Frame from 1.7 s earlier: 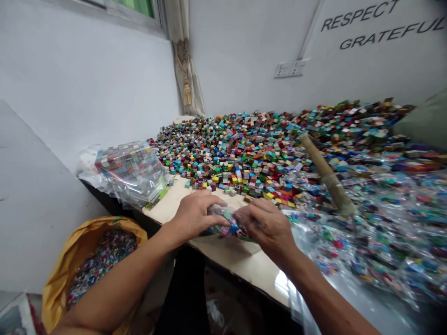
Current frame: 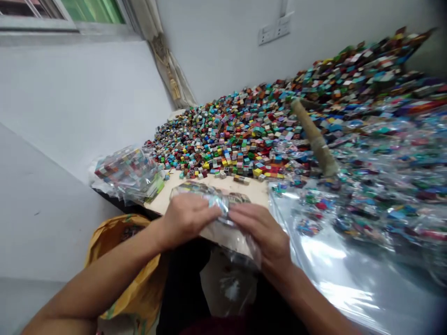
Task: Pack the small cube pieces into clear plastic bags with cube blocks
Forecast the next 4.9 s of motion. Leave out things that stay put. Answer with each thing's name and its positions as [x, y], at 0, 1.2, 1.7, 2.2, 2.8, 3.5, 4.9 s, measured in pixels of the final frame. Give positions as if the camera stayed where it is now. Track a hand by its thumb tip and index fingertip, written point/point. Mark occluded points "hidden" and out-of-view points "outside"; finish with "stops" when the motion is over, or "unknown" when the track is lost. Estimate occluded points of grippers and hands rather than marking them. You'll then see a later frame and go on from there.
clear bag with cube block sheet and small pieces: [218, 212] [214, 208] [215, 207] [209, 209] [203, 209] [201, 211] [205, 212]
left hand: [217, 215]/[221, 212] [215, 214]/[219, 184] [214, 218]/[216, 184] [210, 218]/[214, 181] [200, 214]/[207, 178] [184, 222]/[200, 175] [204, 213]/[203, 181]
right hand: [242, 229]/[227, 215] [223, 210]/[207, 183] [225, 206]/[211, 172] [216, 187]/[213, 184] [216, 181]/[212, 182] [216, 198]/[208, 186] [213, 202]/[201, 192]

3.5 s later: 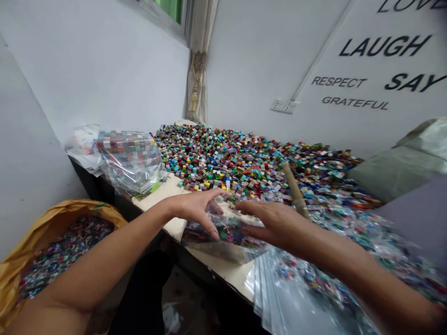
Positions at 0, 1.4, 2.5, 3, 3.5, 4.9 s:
left hand: [216, 241]/[231, 197] [230, 236]/[227, 202] [230, 240]/[227, 205] [231, 237]/[227, 206] [236, 236]/[231, 209] [233, 214]/[226, 217]
right hand: [243, 225]/[234, 209] [236, 227]/[225, 212] [242, 210]/[241, 213] [241, 218]/[240, 221] [245, 226]/[237, 217] unknown

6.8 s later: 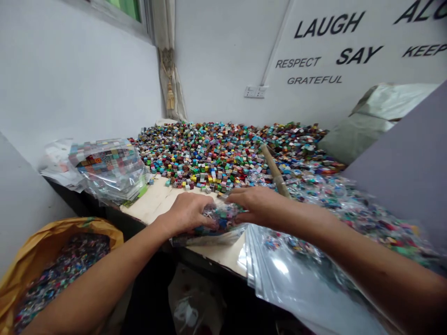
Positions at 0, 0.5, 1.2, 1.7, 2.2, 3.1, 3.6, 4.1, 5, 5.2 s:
clear bag with cube block sheet and small pieces: [214, 222] [213, 224] [213, 222] [214, 223] [221, 221] [215, 227] [207, 226] [208, 225] [222, 221] [217, 247]
left hand: [218, 226]/[213, 212] [217, 224]/[212, 211] [218, 223]/[211, 212] [216, 211]/[210, 213] [216, 208]/[212, 214] [219, 209]/[215, 213] [197, 218]/[199, 206] [197, 208]/[199, 211] [215, 230]/[220, 224] [214, 268]/[220, 263]
right hand: [237, 216]/[230, 211] [238, 211]/[236, 213] [236, 215]/[233, 219] [234, 212]/[234, 221] [245, 225]/[232, 202] [225, 215]/[216, 214] [226, 214]/[218, 213] [220, 220]/[213, 207] [232, 225]/[225, 222] [238, 264]/[228, 258]

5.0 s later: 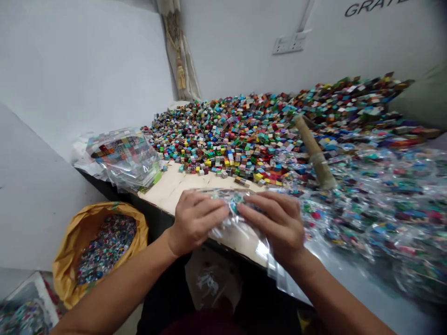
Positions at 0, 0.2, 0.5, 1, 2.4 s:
clear bag with cube block sheet and small pieces: [232, 210] [228, 237] [228, 238] [235, 206] [233, 200]
left hand: [222, 221]/[229, 213] [223, 259]/[230, 255] [222, 260]/[230, 258] [231, 219]/[235, 196] [229, 206]/[226, 189]
right hand: [245, 215]/[236, 212] [254, 256]/[241, 249] [254, 262]/[247, 237] [243, 213]/[231, 196] [239, 201]/[233, 188]

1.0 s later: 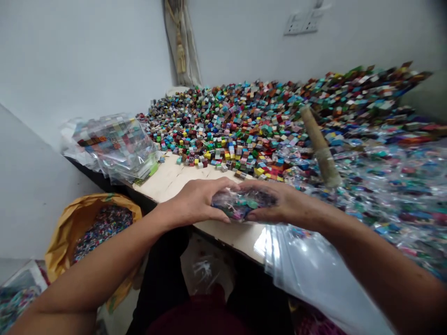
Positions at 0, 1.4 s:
left hand: [233, 218]/[238, 193] [230, 203]/[228, 184]
right hand: [246, 212]/[233, 192] [241, 199]/[235, 184]

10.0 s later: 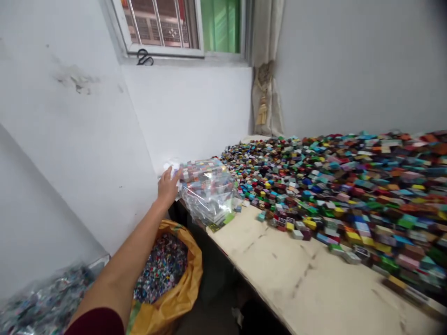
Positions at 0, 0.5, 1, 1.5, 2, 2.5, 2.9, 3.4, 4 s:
clear bag with cube block sheet: [201, 175] [206, 162] [318, 251] [366, 279] [379, 279] [369, 272] [366, 275] [355, 265] [355, 265]
left hand: [175, 185]/[180, 170] [188, 154]/[191, 155] [281, 205]/[275, 210] [306, 234]/[301, 227] [332, 270]/[314, 234] [320, 253]/[309, 229] [324, 265]/[305, 230] outside outside

